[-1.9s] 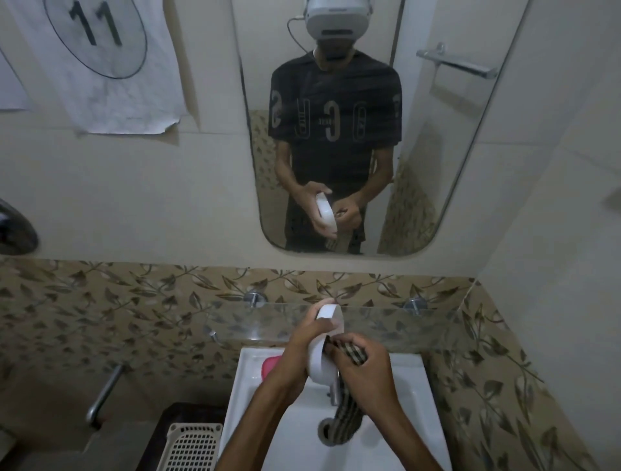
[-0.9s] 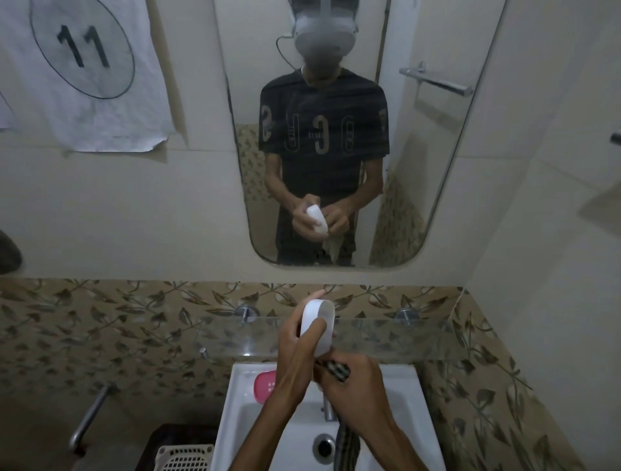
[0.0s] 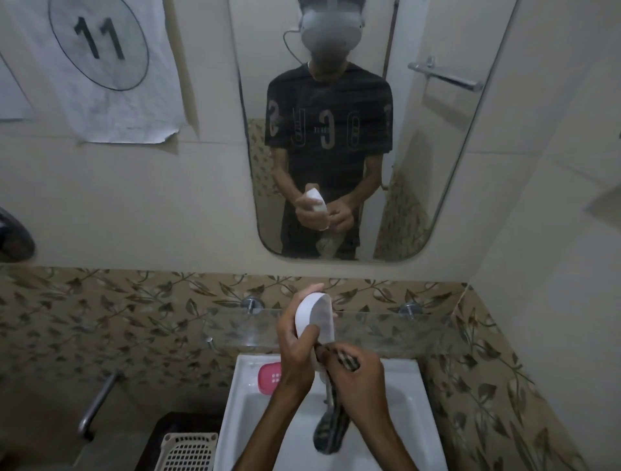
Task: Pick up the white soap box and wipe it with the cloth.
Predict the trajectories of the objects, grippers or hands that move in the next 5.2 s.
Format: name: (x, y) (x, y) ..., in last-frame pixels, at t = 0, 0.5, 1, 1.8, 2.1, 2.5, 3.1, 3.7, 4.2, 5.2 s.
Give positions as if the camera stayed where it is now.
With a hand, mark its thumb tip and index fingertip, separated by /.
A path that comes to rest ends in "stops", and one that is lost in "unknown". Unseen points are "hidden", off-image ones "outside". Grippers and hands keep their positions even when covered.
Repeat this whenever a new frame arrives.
white soap box half: (315, 323) (310, 329) (315, 339) (320, 337) (321, 338) (318, 338) (307, 334) (297, 332) (308, 335) (303, 329)
green checkered cloth: (333, 408) (334, 411) (347, 351) (354, 412) (341, 409) (340, 414) (337, 366) (327, 383) (337, 401) (332, 398)
left hand: (317, 318)/(315, 285) (314, 329)/(316, 300) (315, 331)/(335, 307) (315, 345)/(333, 307) (316, 347)/(333, 308) (313, 341)/(326, 305) (306, 330)/(318, 297) (295, 323)/(315, 306) (304, 331)/(319, 309) (288, 319)/(303, 303)
right hand: (318, 351)/(314, 357) (319, 356)/(312, 360) (331, 346)/(330, 337) (319, 357)/(322, 365) (308, 366)/(314, 373) (329, 345)/(326, 341) (326, 329)/(328, 323) (297, 333)/(294, 325) (313, 357)/(313, 359) (309, 339)/(309, 343)

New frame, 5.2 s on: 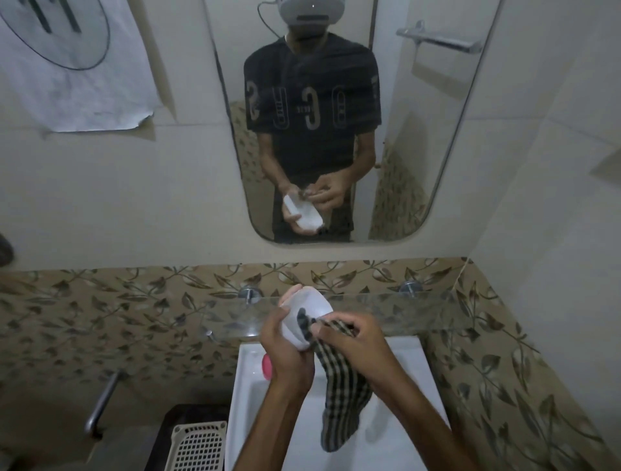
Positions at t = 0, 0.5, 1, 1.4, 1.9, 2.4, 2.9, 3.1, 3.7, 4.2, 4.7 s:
white soap box half: (305, 316) (319, 318) (327, 335) (336, 306) (338, 304) (332, 321) (322, 328) (324, 329) (316, 336) (314, 334) (326, 330)
green checkered cloth: (340, 384) (351, 348) (368, 353) (352, 366) (355, 357) (359, 364) (354, 361) (361, 354) (351, 368) (348, 356) (350, 359)
left hand: (289, 308)/(303, 289) (301, 303)/(323, 304) (341, 345)/(352, 309) (335, 326)/(342, 330) (336, 330)/(348, 325) (340, 336)/(356, 325) (334, 350)/(344, 332) (329, 354)/(346, 328) (326, 334)/(332, 329) (334, 326)/(342, 311) (334, 342)/(341, 308)
right hand: (312, 327)/(312, 330) (355, 301)/(350, 295) (339, 310)/(338, 303) (335, 319)/(339, 316) (332, 319)/(334, 314) (335, 316)/(338, 312) (333, 308)/(335, 303) (340, 296)/(340, 298) (321, 319)/(326, 315) (324, 310)/(322, 301) (338, 307)/(330, 311)

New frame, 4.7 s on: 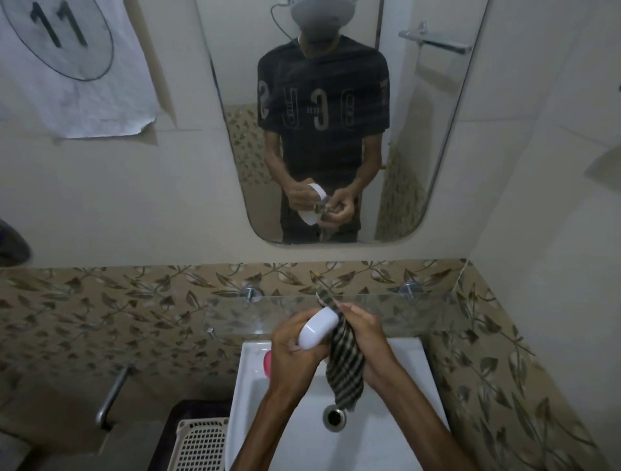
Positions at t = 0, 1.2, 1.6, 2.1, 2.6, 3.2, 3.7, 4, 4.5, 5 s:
white soap box half: (318, 327) (326, 335) (327, 338) (319, 341) (316, 347) (316, 330) (307, 335) (308, 319) (315, 337) (308, 334)
green checkered cloth: (343, 357) (346, 342) (356, 377) (357, 359) (347, 367) (340, 361) (336, 376) (315, 364) (334, 361) (324, 368)
left hand: (326, 339)/(332, 306) (334, 349)/(344, 343) (337, 357)/(350, 335) (322, 365)/(331, 330) (330, 350)/(335, 334) (328, 353)/(320, 314) (295, 315)/(314, 310) (282, 302)/(302, 291) (300, 302)/(319, 295) (303, 304)/(327, 299)
right hand: (333, 306)/(325, 310) (326, 330)/(325, 325) (343, 315)/(343, 311) (339, 307)/(337, 310) (326, 323)/(326, 320) (341, 314)/(334, 313) (340, 316)/(336, 313) (306, 350)/(306, 346) (333, 297)/(335, 294) (317, 297)/(316, 295)

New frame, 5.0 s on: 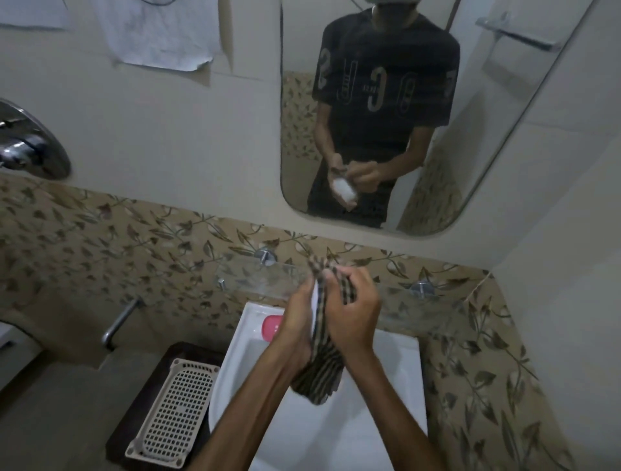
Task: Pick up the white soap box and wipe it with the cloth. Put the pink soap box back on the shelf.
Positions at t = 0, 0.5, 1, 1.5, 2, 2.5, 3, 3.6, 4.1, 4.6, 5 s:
white soap box half: (314, 306) (315, 301) (310, 326) (293, 370) (288, 385) (286, 374) (307, 358) (276, 339) (238, 339) (246, 334) (276, 346)
green checkered cloth: (323, 340) (329, 354) (322, 364) (369, 381) (385, 357) (374, 352) (385, 357) stops
pink perforated soap box half: (273, 327) (273, 327) (273, 327) (273, 327) (273, 327) (273, 327) (273, 327) (273, 327) (269, 323) (270, 335) (286, 342)
left hand: (316, 276)/(340, 277) (317, 282)/(332, 287) (318, 300)/(331, 308) (302, 345)/(306, 347) (293, 357)/(299, 361) (291, 346)/(301, 351) (324, 366)/(306, 335) (278, 350)/(259, 325) (251, 342)/(238, 326) (255, 334)/(254, 327) (277, 328)/(284, 324)
right hand: (332, 272)/(331, 270) (346, 287)/(341, 293) (341, 315)/(334, 314) (382, 363)/(377, 363) (393, 351)/(393, 347) (403, 354)/(409, 349) (311, 360)/(306, 366) (300, 336)/(287, 351) (280, 338)/(278, 306) (266, 336)/(264, 332) (280, 345)/(283, 331)

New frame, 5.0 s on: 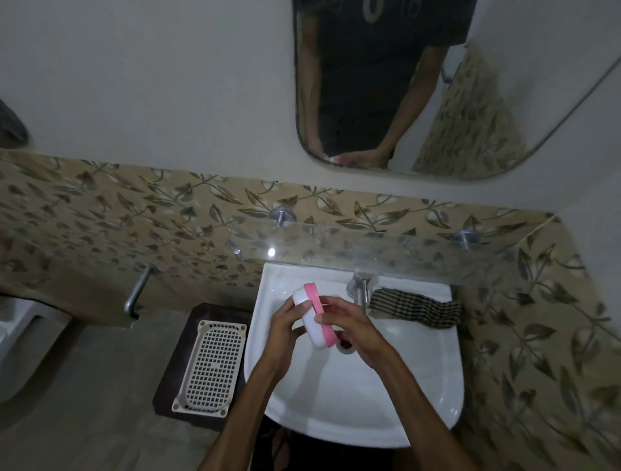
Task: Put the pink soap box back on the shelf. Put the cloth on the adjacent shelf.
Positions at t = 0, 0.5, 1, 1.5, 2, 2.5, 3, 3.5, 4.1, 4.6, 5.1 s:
white soap box half: (310, 318) (329, 318) hidden hidden hidden hidden hidden hidden hidden hidden hidden
green checkered cloth: (414, 308) (414, 308) (414, 308) (414, 308) (414, 308) (414, 308) (414, 308) (414, 308) (397, 304) (386, 341) (358, 349)
pink perforated soap box half: (321, 314) (342, 314) (341, 307) (376, 294) (388, 251) stops
left hand: (310, 301)/(314, 292) (330, 299)/(335, 291) (328, 287)/(336, 280) (357, 289)/(352, 264) (376, 273)/(364, 237) (375, 263)/(359, 232) (387, 262)/(374, 239) (330, 321)/(336, 305) (338, 346)/(349, 339) (364, 321)/(374, 323) (326, 327)/(329, 325)
right hand: (315, 317)/(315, 299) (336, 319)/(335, 295) (333, 326)/(349, 281) (404, 295)/(406, 286) (426, 248)/(422, 233) (416, 251)/(424, 236) (393, 263)/(413, 238) (426, 326)/(425, 312) (420, 310)/(421, 307) (389, 327)/(377, 317) (389, 361)/(382, 363)

